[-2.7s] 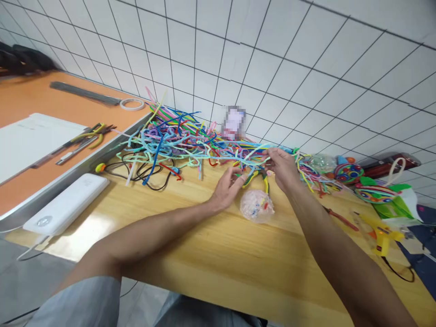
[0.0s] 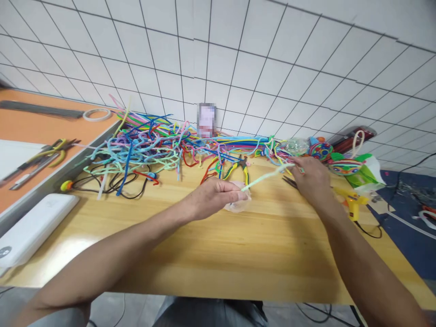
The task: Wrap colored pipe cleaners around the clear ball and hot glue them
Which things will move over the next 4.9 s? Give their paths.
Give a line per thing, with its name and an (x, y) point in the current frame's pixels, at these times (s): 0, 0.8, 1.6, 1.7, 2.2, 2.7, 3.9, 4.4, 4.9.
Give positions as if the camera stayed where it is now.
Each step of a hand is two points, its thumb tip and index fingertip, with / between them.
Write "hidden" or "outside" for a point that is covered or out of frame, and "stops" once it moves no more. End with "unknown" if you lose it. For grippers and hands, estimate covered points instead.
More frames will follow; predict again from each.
light green pipe cleaner: (274, 173) (301, 204) (303, 212) (307, 230) (277, 211) (263, 181) (265, 186) (264, 186) (261, 181)
left hand: (248, 196)/(242, 210) (268, 225)/(250, 239) (280, 240)/(258, 254) (277, 236)/(255, 251) (256, 232)/(246, 243) (240, 209)/(238, 184) stops
right hand: (292, 167)/(290, 160) (302, 191)/(289, 197) (292, 212)/(270, 202) (269, 227)/(260, 220) (251, 218)/(253, 223) (243, 191)/(244, 191) (240, 196)/(242, 194) stops

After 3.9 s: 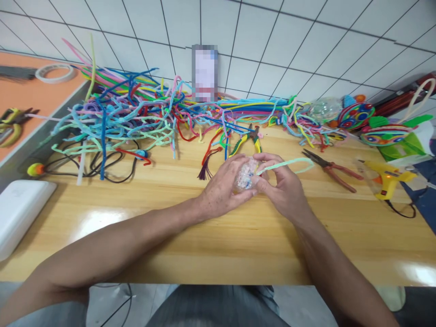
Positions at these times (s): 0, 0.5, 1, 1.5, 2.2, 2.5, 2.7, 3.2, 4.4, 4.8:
light green pipe cleaner: (290, 163) (288, 163) (283, 156) (283, 156) (277, 158) (273, 159) (274, 158) (275, 161) (281, 167) (280, 166)
clear plastic ball: (247, 175) (247, 175) (248, 176) (247, 177) (251, 182) (251, 183) stops
left hand: (255, 192)/(255, 161) (254, 192)/(255, 163) (255, 193)/(255, 161) (255, 194)/(256, 163) (244, 198)/(254, 169) (245, 199)/(258, 171) (244, 199)/(258, 170) (245, 203)/(254, 168) (249, 206)/(259, 171) (251, 205)/(258, 166)

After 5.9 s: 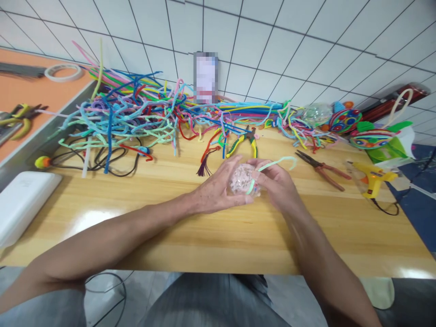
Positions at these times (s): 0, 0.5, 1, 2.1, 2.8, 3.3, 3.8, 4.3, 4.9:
left hand: (250, 202)/(249, 161) (250, 204)/(254, 168) (248, 207)/(257, 168) (248, 207)/(260, 169) (246, 216)/(253, 164) (247, 191)/(256, 161) (251, 193)/(256, 162) (248, 195)/(255, 160) (253, 201)/(256, 171)
right hand: (250, 173)/(254, 172) (255, 172)/(257, 172) (255, 173)/(257, 171) (254, 171)/(259, 169) (252, 171)/(254, 168) (252, 164)/(256, 166) (251, 162)/(257, 167) (253, 162)/(258, 166) (251, 170)/(255, 168)

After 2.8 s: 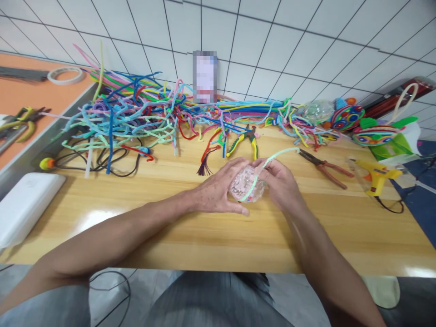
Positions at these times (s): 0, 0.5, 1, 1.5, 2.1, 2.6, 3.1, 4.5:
light green pipe cleaner: (267, 161) (264, 161) (265, 158) (265, 157) (270, 161) (277, 162) (276, 163) (267, 170)
clear plastic ball: (247, 183) (250, 180) (250, 179) (250, 178) (247, 180) (245, 179) (247, 180) (256, 171)
left hand: (247, 215)/(253, 162) (247, 190)/(256, 160) (251, 192)/(256, 161) (248, 194)/(255, 158) (254, 200)/(256, 169) (253, 199)/(257, 165) (252, 202)/(261, 165) (244, 182)/(248, 152)
right hand: (252, 170)/(255, 167) (252, 162)/(256, 164) (251, 160)/(257, 165) (253, 160)/(259, 165) (251, 169)/(255, 167) (257, 173)/(257, 171) (260, 172)/(261, 169) (267, 155)/(258, 160)

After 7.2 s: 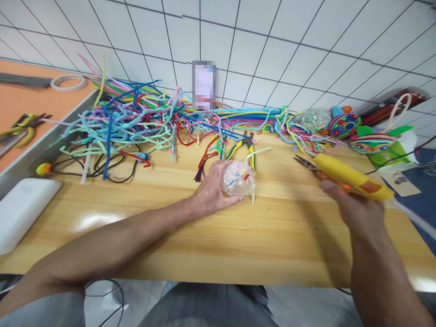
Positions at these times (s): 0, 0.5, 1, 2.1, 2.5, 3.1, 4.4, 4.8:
yellow hot glue gun: (351, 178) (270, 202) (259, 199) (259, 199) (258, 202) (259, 201) (262, 204) (262, 205)
right hand: (320, 178)/(327, 175) (270, 200)/(263, 195) (267, 205)/(259, 190) (271, 202)/(262, 188) (271, 201)/(261, 192) (269, 203)/(259, 190) (268, 206)/(265, 202) (267, 207)/(263, 203)

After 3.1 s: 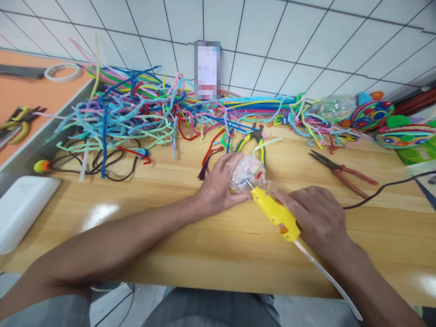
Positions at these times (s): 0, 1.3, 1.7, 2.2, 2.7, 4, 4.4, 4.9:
yellow hot glue gun: (275, 213) (279, 216) (279, 216) (282, 215) (283, 215) (427, 185) (416, 190) (421, 195)
right hand: (281, 207)/(270, 192) (281, 210)/(276, 206) (279, 211)/(274, 206) (282, 210)/(274, 205) (285, 212)/(278, 205) (399, 188)/(408, 195) (396, 200)/(412, 206) (287, 179)/(286, 181)

